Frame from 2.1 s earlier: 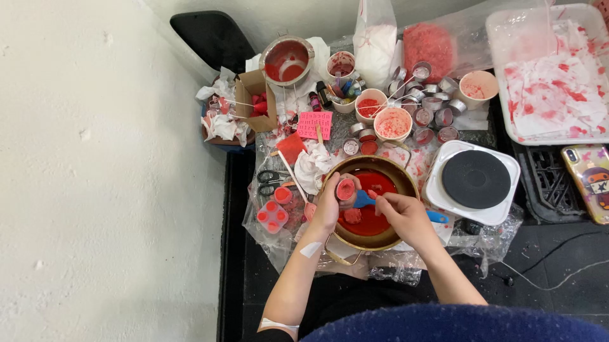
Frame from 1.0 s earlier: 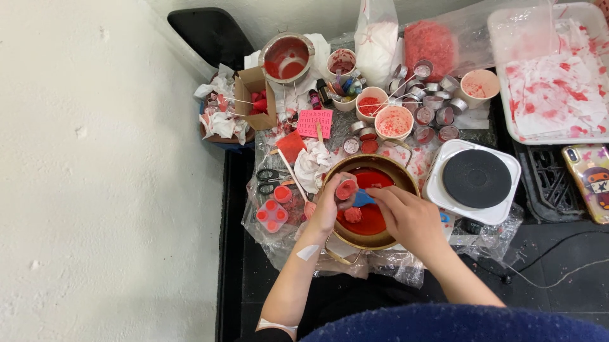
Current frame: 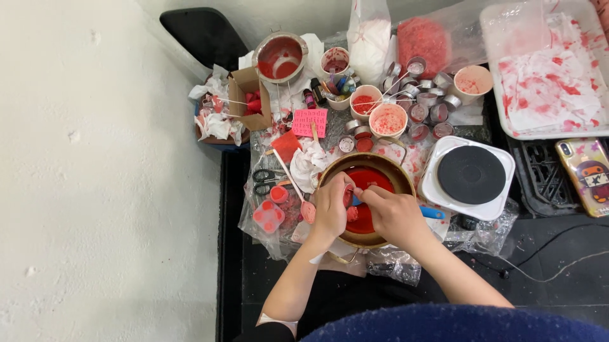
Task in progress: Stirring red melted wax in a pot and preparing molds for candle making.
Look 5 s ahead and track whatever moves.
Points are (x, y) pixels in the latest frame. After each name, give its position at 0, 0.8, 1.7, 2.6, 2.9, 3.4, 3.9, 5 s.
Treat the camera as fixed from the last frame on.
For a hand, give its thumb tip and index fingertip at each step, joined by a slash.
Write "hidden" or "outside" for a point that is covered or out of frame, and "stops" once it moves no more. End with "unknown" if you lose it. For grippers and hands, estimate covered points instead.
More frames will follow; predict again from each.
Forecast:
thin metal scraping tool: (354, 191) (357, 195) (359, 200) (377, 187) (359, 199) (355, 191) (356, 193) (352, 195)
left hand: (341, 181)/(349, 191) (341, 184)/(352, 179) (334, 179)/(357, 190) (333, 178)/(356, 189) (340, 182)/(358, 197) (341, 180)/(353, 191) (342, 180)/(351, 192) (338, 180)/(348, 197)
right hand: (369, 202)/(358, 195) (360, 207)/(367, 210) (367, 209)/(367, 206) (384, 202)/(381, 193) (383, 209)/(362, 196) (380, 205)/(356, 189) (362, 201)/(356, 194) (357, 206)/(356, 203)

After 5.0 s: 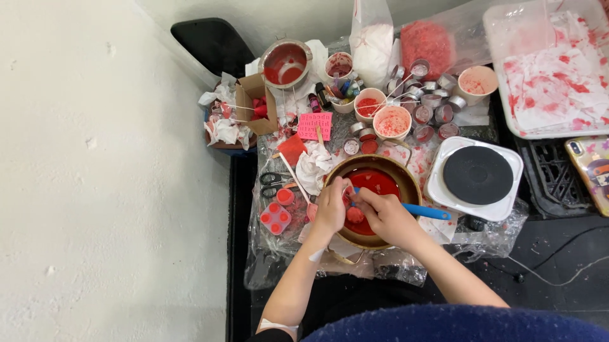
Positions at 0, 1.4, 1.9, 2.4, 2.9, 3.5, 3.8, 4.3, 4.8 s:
tealight tin with red wax: (346, 194) (349, 183) (344, 183) (327, 157) (343, 123) (341, 124) stops
tealight tin with red wax: (357, 127) (357, 127) (357, 127) (357, 127) (357, 127) (350, 119) (346, 126) (349, 170) (358, 188)
thin metal scraping tool: (353, 194) (375, 189) (393, 194) (388, 161) (384, 183) (379, 185) (378, 188) (382, 180) (370, 191)
left hand: (339, 179)/(349, 195) (337, 171)/(353, 177) (352, 195)/(341, 171) (339, 166)/(327, 146) (349, 130)/(343, 110) (352, 133)/(349, 122) (347, 136)/(347, 118) (349, 182)/(350, 168) (364, 203)/(362, 177)
right hand: (357, 204)/(357, 201) (374, 194)/(369, 189) (382, 196)/(401, 194) (402, 190)/(386, 160) (390, 187)/(393, 181) (378, 191)/(387, 189) (380, 195)/(391, 191) (385, 185)/(384, 175) (376, 198)/(376, 192)

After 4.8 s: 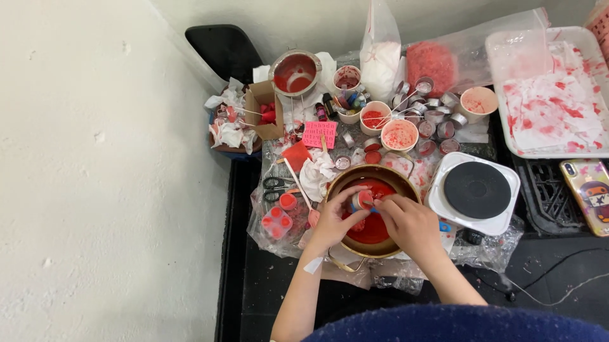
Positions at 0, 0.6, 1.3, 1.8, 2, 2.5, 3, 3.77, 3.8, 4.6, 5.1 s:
tealight tin with red wax: (363, 199) (357, 203) (355, 199) (349, 195) (351, 194) (353, 192) (353, 191) (351, 201) (352, 202) (359, 200) (356, 199)
thin metal scraping tool: (375, 203) (366, 202) (367, 201) (361, 198) (361, 195) (364, 201) (365, 197) (364, 203) (364, 204) (371, 204) (369, 203)
left hand: (367, 215)/(366, 189) (349, 200)/(362, 198) (358, 202)/(363, 192) (339, 186)/(354, 195) (346, 184)/(355, 189) (361, 205)/(360, 177) (347, 198)/(353, 181) (353, 212)/(353, 193) (355, 214)/(354, 193) (356, 211)/(363, 190) (353, 211)/(353, 187)
right hand: (381, 210)/(380, 204) (380, 217)/(370, 203) (367, 208)/(372, 213) (380, 212)/(373, 204) (378, 205)/(374, 199) (369, 204)/(378, 207) (375, 205)/(379, 204) (371, 212)/(383, 216) (371, 213)/(383, 216) (378, 208)/(387, 214) (375, 209)/(383, 211)

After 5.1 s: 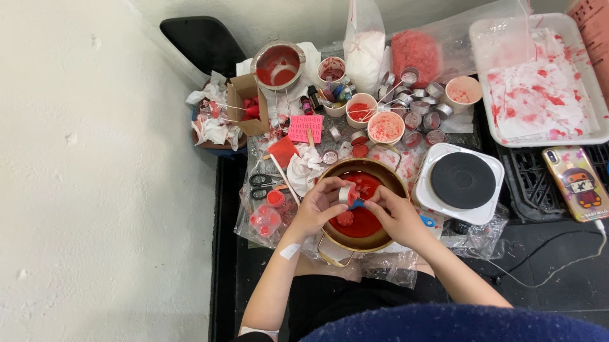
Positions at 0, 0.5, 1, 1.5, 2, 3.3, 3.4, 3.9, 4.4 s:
tealight tin with red wax: (347, 196) (348, 194) (338, 192) (354, 217) (343, 206) (346, 207) (343, 202) (342, 191) (343, 191)
thin metal scraping tool: (361, 199) (361, 200) (359, 199) (364, 201) (368, 195) (371, 188) (371, 188) (363, 194) (361, 192)
left hand: (344, 207)/(344, 183) (338, 191)/(348, 181) (326, 179)/(344, 193) (362, 220)/(358, 202) (349, 204)/(343, 203) (348, 206)/(341, 200) (346, 200)/(340, 196) (327, 181)/(345, 180) (335, 185)/(349, 177)
right hand: (367, 205)/(375, 207) (368, 205)/(373, 208) (369, 207)/(381, 207) (370, 205)/(380, 203) (376, 202)/(388, 200) (382, 197)/(385, 191) (384, 196)/(385, 191) (373, 200)/(372, 193) (374, 199)/(370, 192)

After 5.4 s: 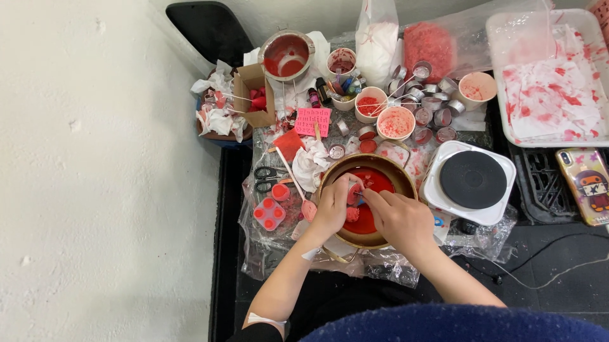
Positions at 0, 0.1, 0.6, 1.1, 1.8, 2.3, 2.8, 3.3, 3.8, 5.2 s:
thin metal scraping tool: (361, 194) (361, 194) (372, 194) (375, 195) (368, 195) (361, 193) (362, 193) (367, 196) (366, 197) (384, 188)
left hand: (343, 178)/(358, 188) (346, 179)/(360, 189) (353, 186)/(364, 179) (351, 186)/(359, 179) (352, 189)/(364, 178) (345, 189)/(353, 176) (347, 188)/(357, 177) (354, 193)/(363, 182) (356, 194)/(364, 182) (348, 189)/(357, 181)
right hand: (370, 203)/(366, 191) (370, 203)/(366, 191) (383, 199)/(382, 205) (389, 201)/(386, 205) (377, 200)/(376, 209) (368, 201)/(371, 212) (367, 199)/(369, 209) (370, 201)/(370, 202) (371, 206)/(377, 207) (371, 209)/(387, 204)

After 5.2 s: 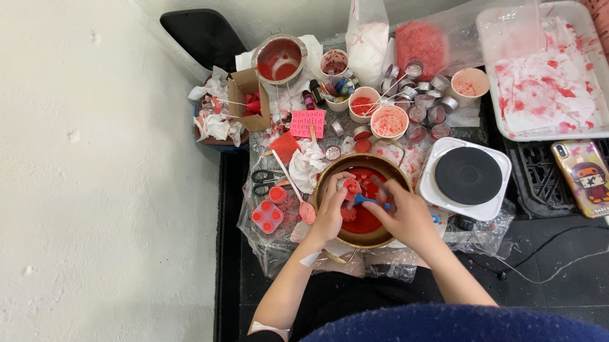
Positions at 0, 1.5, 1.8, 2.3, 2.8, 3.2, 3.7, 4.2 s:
tealight tin with red wax: (349, 187) (352, 189) (353, 190) (344, 179) (332, 176) (337, 181) (336, 175) (329, 134)
thin metal scraping tool: (380, 185) (389, 173) (388, 174) (402, 168) (367, 179) (347, 183) (353, 182) (374, 197)
left hand: (344, 187)/(353, 179) (354, 192)/(360, 183) (351, 193)/(359, 182) (334, 181)/(348, 165) (314, 166)/(341, 173) (323, 168)/(347, 179) (336, 170)/(342, 168) (334, 145)/(326, 124)
right hand: (367, 206)/(383, 201) (363, 192)/(384, 187) (362, 193)/(378, 189) (383, 178)/(384, 173) (378, 185)/(381, 170) (358, 190)/(357, 183) (364, 190)/(367, 184) (377, 203)/(376, 195)

